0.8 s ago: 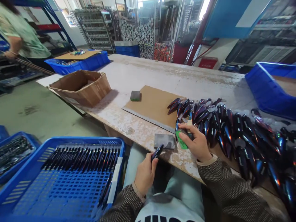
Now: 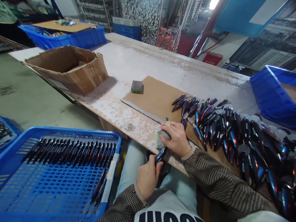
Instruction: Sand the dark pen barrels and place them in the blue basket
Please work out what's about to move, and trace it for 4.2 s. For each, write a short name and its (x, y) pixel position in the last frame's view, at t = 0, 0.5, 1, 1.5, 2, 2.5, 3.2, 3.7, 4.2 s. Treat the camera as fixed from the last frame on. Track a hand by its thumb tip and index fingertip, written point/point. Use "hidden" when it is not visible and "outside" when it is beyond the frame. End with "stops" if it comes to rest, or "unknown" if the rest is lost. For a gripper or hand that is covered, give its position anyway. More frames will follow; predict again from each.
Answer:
green and gray sanding block: (165, 135) (183, 134) (165, 133) (161, 135) (159, 139) (166, 134) (169, 128) (168, 141) (187, 129)
left hand: (159, 163)/(157, 162) (157, 162)/(157, 160) (158, 162)/(156, 162) (159, 162)/(156, 163) (159, 162)/(156, 162) (158, 160)/(155, 160) (159, 160)/(157, 161) (159, 160)/(157, 161) (157, 152)/(162, 161)
right hand: (162, 134)/(161, 130) (179, 131)/(179, 126) (161, 132)/(160, 128) (159, 135)/(158, 131) (159, 136)/(159, 131) (166, 135)/(165, 131) (166, 133)/(167, 132) (165, 135)/(165, 133) (188, 121)/(184, 119)

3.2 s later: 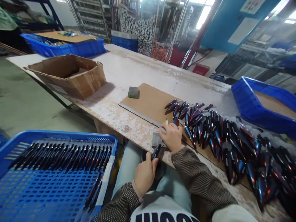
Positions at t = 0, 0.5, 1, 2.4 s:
green and gray sanding block: (163, 131) (163, 142) (179, 130) (163, 128)
dark iridescent barrel: (156, 152) (156, 157) (153, 158) (157, 155)
left hand: (155, 161)/(153, 162) (155, 161)/(153, 162) (152, 152)/(158, 161) (153, 150)/(161, 162)
right hand: (161, 135)/(162, 134) (160, 137)/(160, 135) (179, 124)/(176, 122) (157, 131)/(159, 130)

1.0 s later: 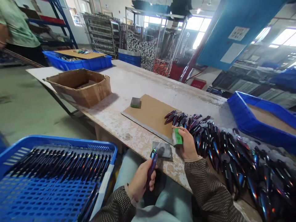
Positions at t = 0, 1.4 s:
green and gray sanding block: (177, 138) (162, 135)
right hand: (177, 131)/(174, 130) (156, 138)/(158, 137)

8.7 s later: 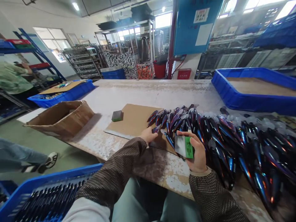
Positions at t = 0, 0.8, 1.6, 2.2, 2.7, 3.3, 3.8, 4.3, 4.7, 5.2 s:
green and gray sanding block: (184, 147) (172, 160) (162, 161) (146, 147) (136, 157) (147, 145) (145, 144) (148, 161) (151, 146) (139, 159)
dark iridescent barrel: (156, 130) (155, 148) (136, 164) (139, 170) (139, 175) (140, 171) (140, 168) (140, 174) (135, 173) (135, 181)
left hand: (156, 135)/(154, 133) (172, 157)/(161, 146) (143, 166)/(144, 161) (143, 177)/(141, 175) (144, 178)/(142, 175) (143, 176)/(141, 175) (144, 176)/(142, 174) (144, 176)/(142, 173) (141, 170)/(144, 176) (139, 169)/(145, 178)
right hand: (190, 138)/(183, 134) (174, 148)/(165, 145) (161, 155)/(159, 147) (140, 148)/(142, 145) (134, 154)/(136, 150) (142, 145)/(144, 142) (142, 147)/(145, 146) (142, 152)/(143, 150) (144, 142)/(147, 141) (137, 150)/(138, 147)

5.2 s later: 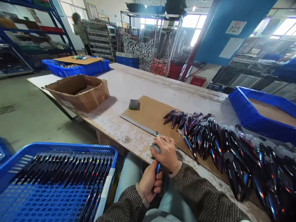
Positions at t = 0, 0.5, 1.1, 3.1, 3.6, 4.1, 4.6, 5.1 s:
green and gray sanding block: (156, 149) (164, 139) (173, 138) hidden hidden (201, 157) (214, 151) (209, 153)
dark iridescent barrel: (158, 168) (157, 168) (166, 165) (81, 205) (83, 215) hidden hidden hidden
dark iridescent barrel: (190, 146) (190, 146) (190, 146) (190, 146) (190, 146) (190, 146) (195, 138) (175, 152)
left hand: (156, 158)/(162, 167) (157, 157)/(159, 164) (164, 157)/(169, 170) (76, 211)/(70, 214) (82, 219)/(78, 221) (86, 190)/(85, 192) (200, 149)/(191, 140) (165, 156)/(163, 140)
right hand: (156, 140)/(157, 138) (159, 138)/(161, 137) (170, 136)/(170, 136) unknown

